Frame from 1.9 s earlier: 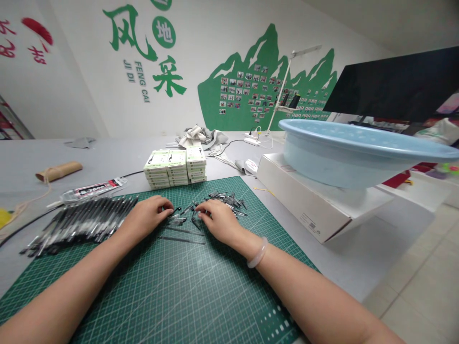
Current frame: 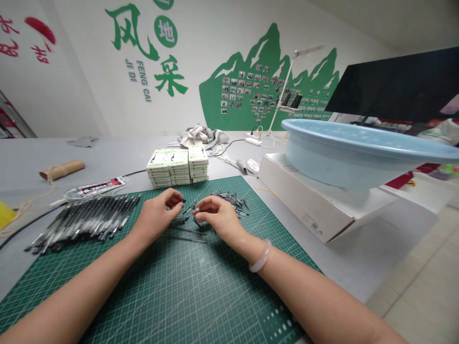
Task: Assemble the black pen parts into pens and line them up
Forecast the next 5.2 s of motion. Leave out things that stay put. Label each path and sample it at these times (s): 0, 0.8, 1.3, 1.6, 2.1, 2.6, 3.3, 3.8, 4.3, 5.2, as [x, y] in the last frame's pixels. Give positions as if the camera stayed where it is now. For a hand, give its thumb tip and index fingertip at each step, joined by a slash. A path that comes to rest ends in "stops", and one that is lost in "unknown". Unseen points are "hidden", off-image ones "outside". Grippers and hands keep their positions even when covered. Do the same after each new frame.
black and clear pen cap: hidden [196, 217] [196, 216] [198, 216] [198, 216] [198, 216] [195, 212] [178, 200] [176, 201] [180, 206]
left hand: [183, 204]/[183, 201] [199, 207]/[198, 204] [196, 204]/[194, 200] [198, 209]/[194, 207] [198, 211]/[197, 211] [198, 212]/[197, 215] [196, 208]/[197, 205] [178, 198]/[178, 194] [177, 201]/[177, 197] [182, 204]/[181, 201]
right hand: [196, 218]/[198, 209] [196, 216]/[201, 208] [196, 216]/[202, 208] [194, 218]/[201, 210] [194, 218]/[203, 212] [194, 217]/[203, 211] [194, 217]/[200, 210] [200, 215]/[198, 212] [222, 196]/[217, 194] [231, 195]/[223, 193]

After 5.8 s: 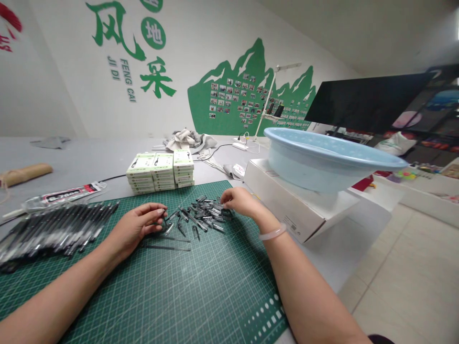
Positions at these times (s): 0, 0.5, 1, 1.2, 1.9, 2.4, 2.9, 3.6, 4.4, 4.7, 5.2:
black and clear pen cap: [165, 214] [165, 216] [167, 215] [164, 214] [157, 209] stops
black and clear pen cap: hidden hidden hidden hidden hidden hidden hidden [181, 216] [182, 221] [182, 221] [184, 225]
left hand: [166, 211]/[166, 208] [166, 211]/[166, 209] [167, 213]/[168, 209] [172, 214]/[172, 212] [187, 232]/[187, 233] [186, 232]/[187, 232] [186, 232]/[187, 232] [179, 213]/[179, 209] [184, 217]/[184, 216] [185, 219]/[186, 218] [187, 224]/[188, 225]
right hand: [225, 207]/[221, 204] [231, 222]/[228, 219] [217, 213]/[215, 207] [213, 211]/[211, 207] [227, 213]/[219, 214] [223, 221]/[220, 219] [215, 225]/[214, 223] [189, 219]/[189, 213] [177, 231]/[188, 222] [178, 228]/[190, 221] [180, 228]/[190, 223]

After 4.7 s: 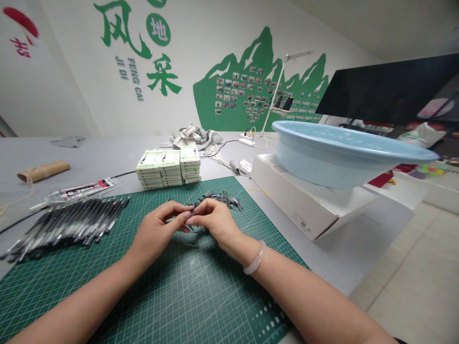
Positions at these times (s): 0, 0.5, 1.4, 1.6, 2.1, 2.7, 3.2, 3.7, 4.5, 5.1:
pile of black pen caps: [217, 202] [217, 202] [217, 202] [217, 202] [217, 202] [200, 210] [191, 213] [191, 205] [188, 199] [183, 215]
black and clear pen cap: [189, 216] [191, 220] [190, 217] [188, 212] [147, 211] hidden hidden hidden hidden hidden
thin pen refill: [189, 246] [189, 246] [189, 246] [189, 246] [189, 246] [189, 246] [185, 255] hidden hidden [175, 242]
left hand: [192, 214]/[193, 212] [194, 219]/[196, 219] [190, 217]/[194, 215] [187, 210]/[191, 204] [160, 201]/[159, 204] [176, 211]/[168, 195] [189, 212]/[184, 195] [214, 264]/[231, 242] [208, 252]/[223, 229] [132, 204]/[128, 202]
right hand: [186, 222]/[197, 216] [187, 222]/[197, 217] [185, 222]/[198, 216] [186, 220]/[199, 212] [217, 188]/[219, 190] [211, 205]/[215, 190] [199, 202]/[197, 191] [211, 190]/[205, 185] [208, 188]/[198, 190] [215, 185]/[209, 184]

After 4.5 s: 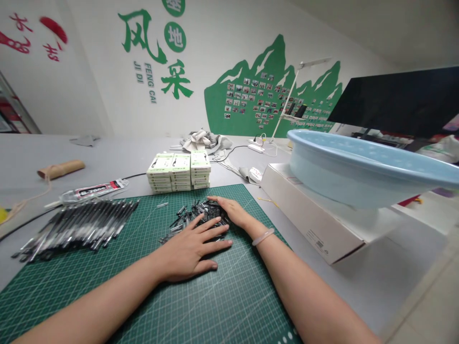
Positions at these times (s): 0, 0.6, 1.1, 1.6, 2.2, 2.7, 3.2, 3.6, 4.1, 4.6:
pile of black pen caps: [201, 214] [198, 235] stops
black gel pen: hidden hidden [132, 211] [201, 256] [210, 246] [191, 237] [193, 227] [201, 235] [213, 218] [235, 204]
left hand: [216, 269]/[233, 244] [141, 210]/[136, 207] [135, 214]/[129, 216] [200, 235]/[195, 240] [177, 232]/[176, 232] [180, 211]/[181, 201] [187, 214]/[187, 207] [193, 223]/[191, 216] [183, 210]/[186, 197] [152, 211]/[151, 212]
right hand: [218, 198]/[207, 198] [225, 195]/[218, 192] [229, 202]/[227, 191] [203, 218]/[202, 220] [208, 215]/[205, 221] [191, 232]/[190, 238] [193, 230]/[191, 236] [199, 220]/[199, 233] [215, 214]/[210, 214] [241, 205]/[241, 201]

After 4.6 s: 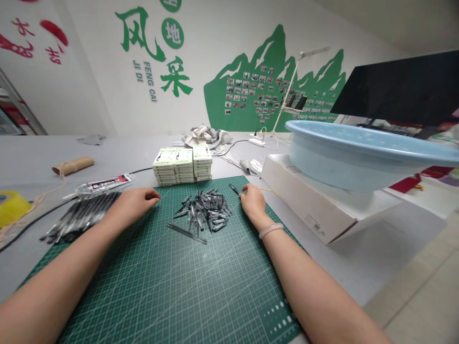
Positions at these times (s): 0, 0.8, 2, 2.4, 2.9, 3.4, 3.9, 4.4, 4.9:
black gel pen: hidden [169, 200] [207, 218] [206, 223] [203, 225] [205, 211] [211, 213] [241, 183] [233, 188]
left hand: [159, 199]/[159, 201] [172, 196]/[168, 203] [184, 212]/[182, 212] [187, 198]/[188, 192] [188, 198]/[190, 193] [192, 199]/[191, 198] [190, 196]/[188, 194] [186, 195]/[185, 191] [163, 189]/[161, 185]
right hand: [242, 194]/[242, 191] [221, 195]/[220, 192] [205, 207]/[209, 209] [201, 211]/[202, 213] [196, 218]/[194, 221] [198, 211]/[201, 214] [198, 212]/[203, 210] [238, 191]/[238, 194] [241, 196]/[244, 193]

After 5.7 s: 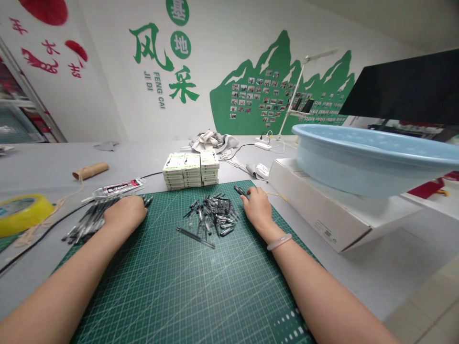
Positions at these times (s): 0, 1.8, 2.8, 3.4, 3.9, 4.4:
black gel pen: [146, 203] [214, 214] [210, 216] [207, 210] [234, 191] [237, 196]
left hand: [151, 203]/[136, 208] [196, 210]/[194, 210] [199, 199]/[202, 202] [195, 195]/[197, 198] [188, 193]/[190, 191] [160, 191]/[161, 192]
right hand: [244, 196]/[247, 194] [215, 217]/[213, 213] [210, 215]/[208, 218] [210, 216]/[210, 213] [241, 198]/[240, 201] [246, 203]/[248, 200]

